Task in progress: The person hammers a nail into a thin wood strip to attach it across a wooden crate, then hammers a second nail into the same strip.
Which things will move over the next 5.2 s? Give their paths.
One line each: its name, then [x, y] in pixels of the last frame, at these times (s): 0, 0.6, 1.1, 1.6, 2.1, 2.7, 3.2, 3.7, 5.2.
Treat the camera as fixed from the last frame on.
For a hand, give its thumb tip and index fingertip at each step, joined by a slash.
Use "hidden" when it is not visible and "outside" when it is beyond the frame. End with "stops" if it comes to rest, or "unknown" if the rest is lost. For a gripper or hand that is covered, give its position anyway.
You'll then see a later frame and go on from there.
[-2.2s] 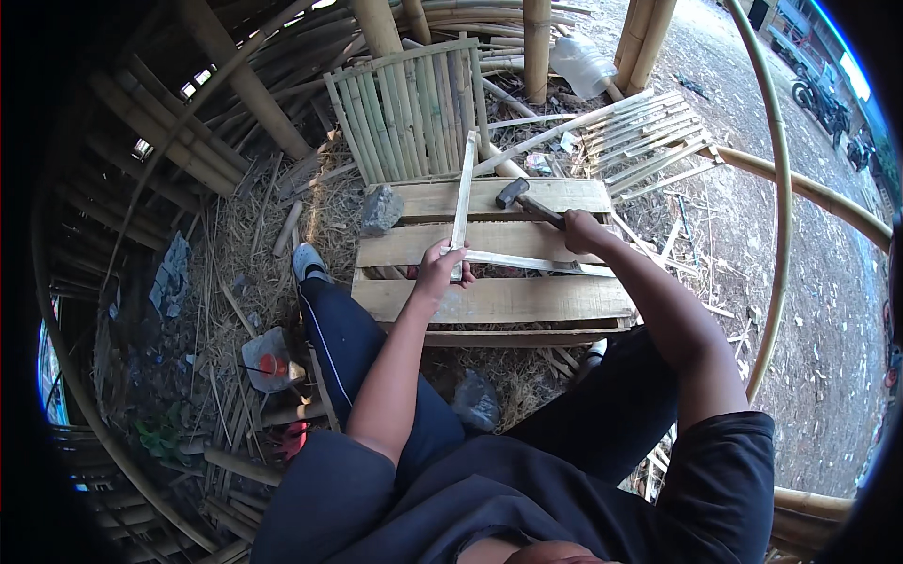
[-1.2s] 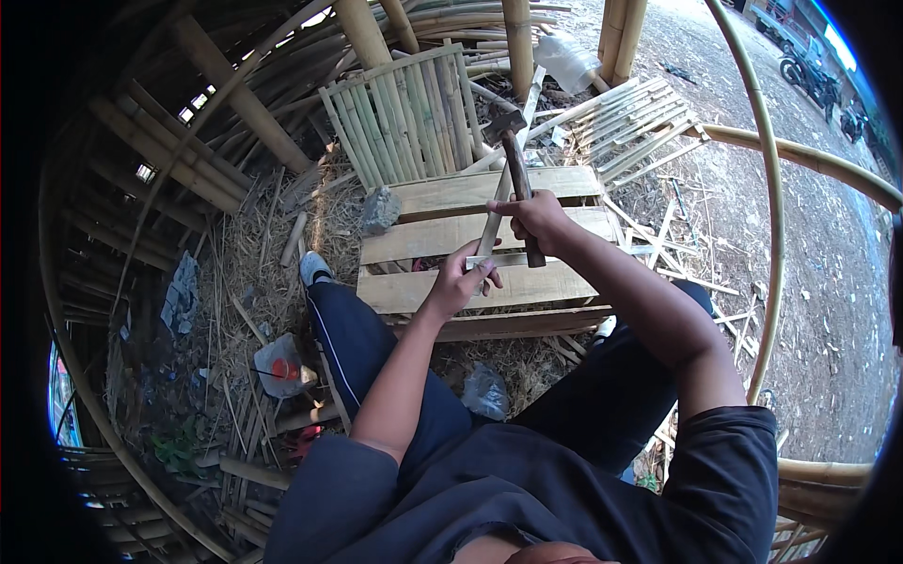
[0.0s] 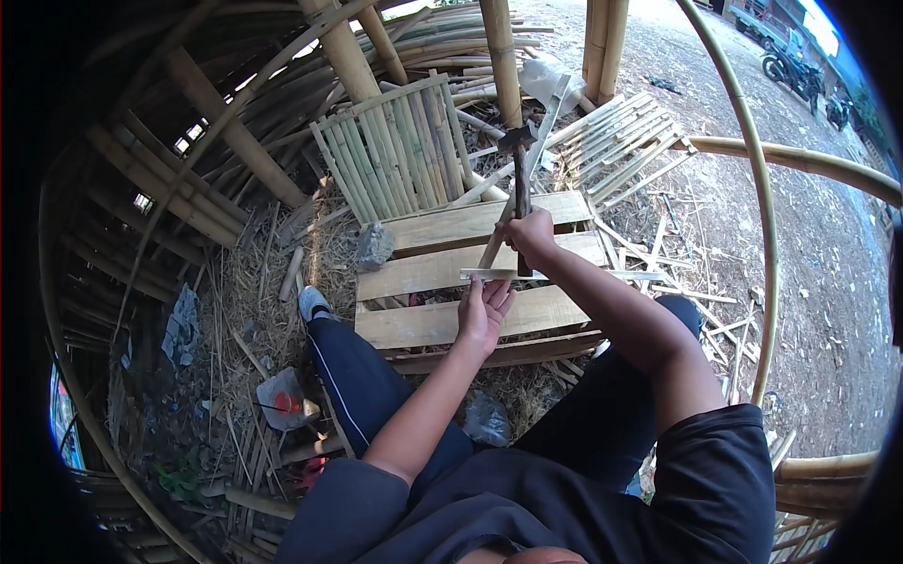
hammer with wooden handle: [522, 180] [538, 158] [551, 168] [595, 125] [656, 118] [584, 221] [580, 222] [565, 216] [484, 214]
thin bamboo strip: [519, 186] [521, 170] [513, 173] [559, 124] [616, 108] [552, 209] [547, 227] [544, 212] [542, 216]
thin bamboo strip: [542, 275] [553, 263] [629, 277] [605, 267] [527, 218] [416, 189] [419, 284] [441, 314] [447, 306]
left hand: [474, 272]/[491, 272] [513, 275]/[511, 265] [574, 269]/[574, 263] [599, 264]/[599, 258] [507, 228]/[503, 223] [423, 202]/[426, 177] [495, 265]/[508, 259] [519, 290]/[529, 280] [531, 299]/[534, 287]
right hand: [500, 224]/[507, 228] [513, 204]/[516, 204] [521, 208]/[529, 208] [562, 158]/[572, 164] [614, 145]/[623, 153] [570, 237]/[568, 243] [566, 246]/[564, 253] [552, 233]/[552, 240] [504, 238]/[512, 239]

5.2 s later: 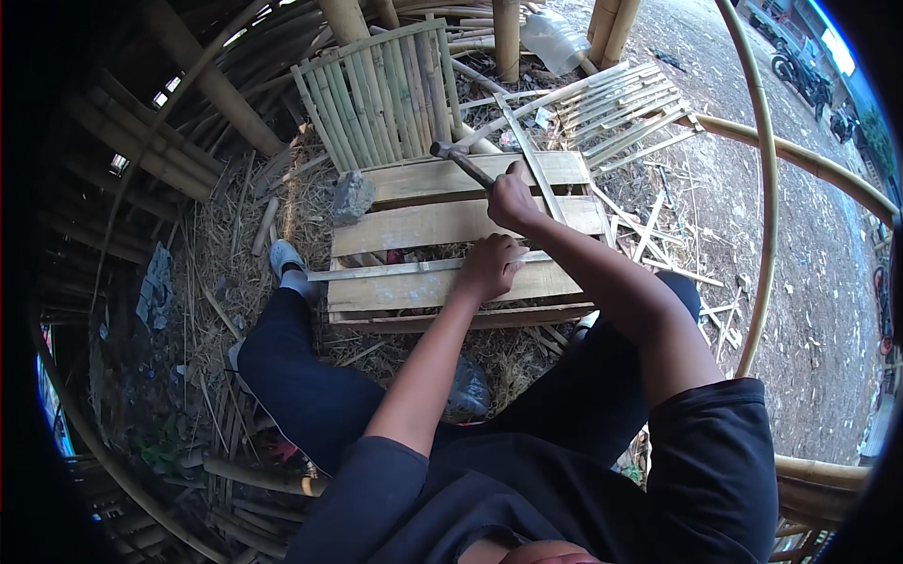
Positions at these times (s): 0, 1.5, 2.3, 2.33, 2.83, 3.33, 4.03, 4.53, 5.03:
hammer with wooden handle: [471, 169] [466, 196] [448, 183] stops
right hand: [490, 196]/[499, 198] [512, 234]/[515, 226] [483, 225]/[490, 220] [483, 226]/[490, 220] [565, 228]/[574, 230] [551, 262]/[558, 263] [556, 268]/[559, 270] [550, 263]/[554, 258] [548, 265]/[555, 250]

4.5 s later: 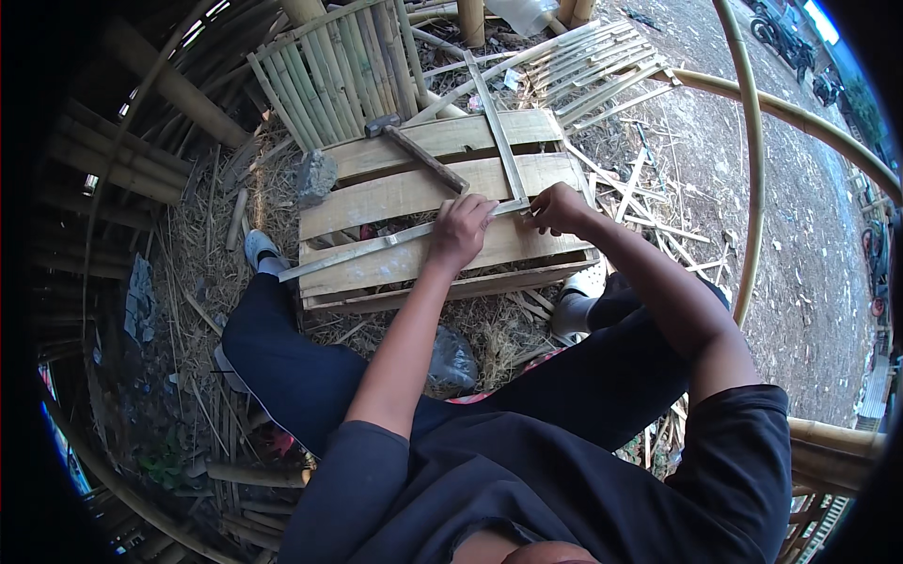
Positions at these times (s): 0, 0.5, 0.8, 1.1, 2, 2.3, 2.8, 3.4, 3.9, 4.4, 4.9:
thin bamboo strip: [499, 137] [498, 132] [497, 133] [497, 133] [497, 132] [498, 132] [500, 132] [499, 133] [480, 121] stops
rough gray stone: [315, 178] [315, 178] [315, 178] [315, 178] [315, 178] [315, 178] [315, 178] [315, 178] [315, 178] [315, 178] [316, 155]
right hand: [528, 225]/[533, 220] [526, 227]/[532, 211] [526, 226]/[533, 215] [525, 225]/[534, 218] [525, 227]/[532, 215] [521, 224]/[533, 215] [520, 225]/[533, 215] [523, 224]/[531, 215] [545, 199]/[550, 193] [332, 215]/[334, 160] [327, 178]/[335, 118]

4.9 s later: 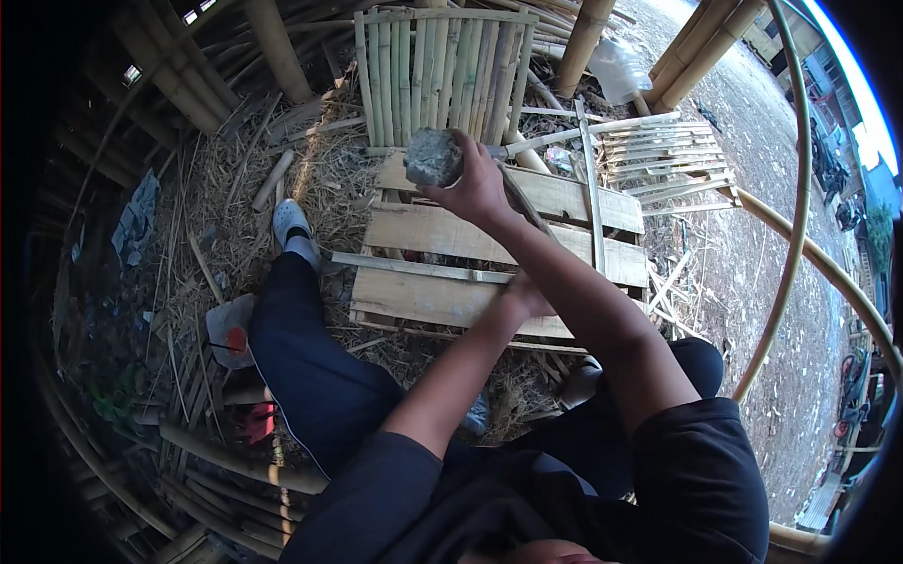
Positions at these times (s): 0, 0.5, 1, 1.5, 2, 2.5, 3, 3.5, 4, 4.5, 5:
hammer with wooden handle: [519, 197] [519, 197] [519, 197] [517, 191] [598, 169] [670, 250] [657, 269] [619, 251] [600, 256] stops
rough gray stone: [432, 158] [604, 192] [608, 193] stops
right hand: [432, 187]/[465, 127] [584, 196]/[629, 183] [589, 196]/[629, 196] [527, 223]/[540, 219] [604, 195]/[614, 220] [676, 280]/[675, 310] [656, 302]/[663, 326] [602, 313]/[620, 311] [593, 308]/[611, 310] stops

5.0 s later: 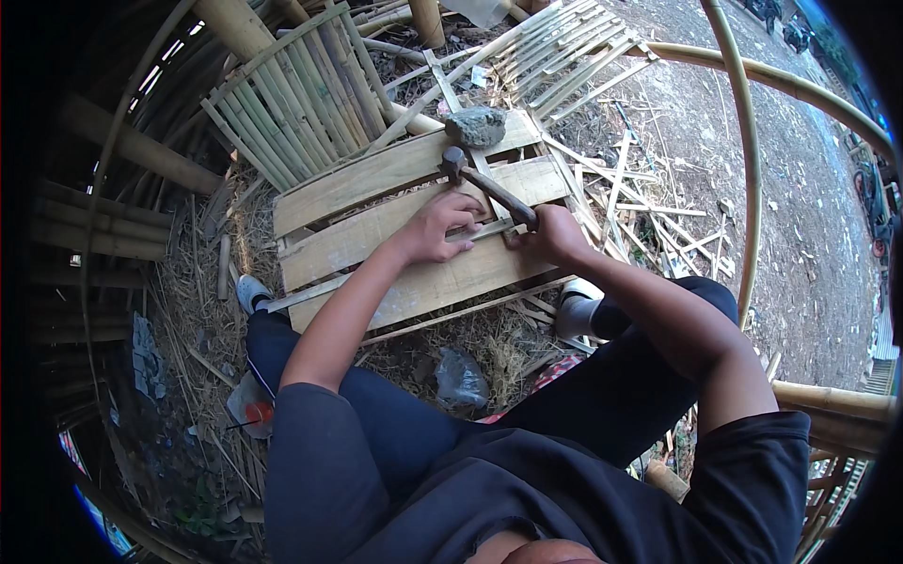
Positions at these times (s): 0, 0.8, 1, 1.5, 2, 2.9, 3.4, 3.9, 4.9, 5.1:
hammer with wooden handle: [488, 188] [487, 189] [488, 189] [504, 183] [542, 210] [539, 209] [531, 210] [538, 209] [543, 193] [543, 197]
left hand: [471, 245]/[469, 233] [477, 243]/[494, 225] [480, 239]/[490, 226] [484, 237]/[490, 228] [489, 239]/[490, 210] [486, 237]/[484, 222] [489, 238]/[493, 215] stops
right hand: [512, 244]/[535, 233] [510, 244]/[535, 236] [509, 243]/[534, 236] [516, 224]/[549, 238] [579, 239]/[617, 256] [568, 230]/[609, 252] [567, 231]/[606, 254] [574, 229]/[615, 248] [575, 215]/[612, 235] [576, 218]/[611, 236]

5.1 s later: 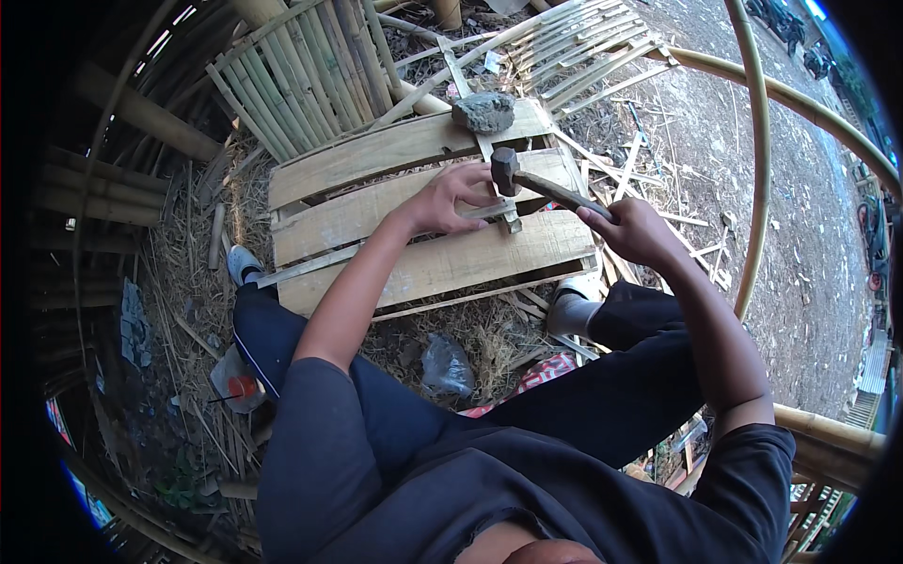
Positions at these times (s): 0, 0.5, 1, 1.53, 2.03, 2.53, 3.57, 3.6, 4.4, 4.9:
hammer with wooden handle: [550, 190] [552, 188] [550, 198] [550, 210] [551, 207] [556, 201] [584, 203] [581, 204] [555, 214] [559, 203]
left hand: [483, 227]/[499, 206] [481, 229]/[496, 212] [487, 226]/[497, 208] [489, 227]/[495, 209] [490, 229]/[494, 212] [493, 223]/[493, 168] [491, 224]/[499, 168] stops
right hand: [581, 215]/[615, 238] [583, 214]/[617, 238] [581, 221]/[616, 243] [582, 236]/[613, 245] [582, 234]/[614, 246] [583, 234]/[613, 243] [598, 237]/[621, 242] [597, 237]/[621, 244] [590, 243]/[616, 249] [589, 247]/[617, 258]

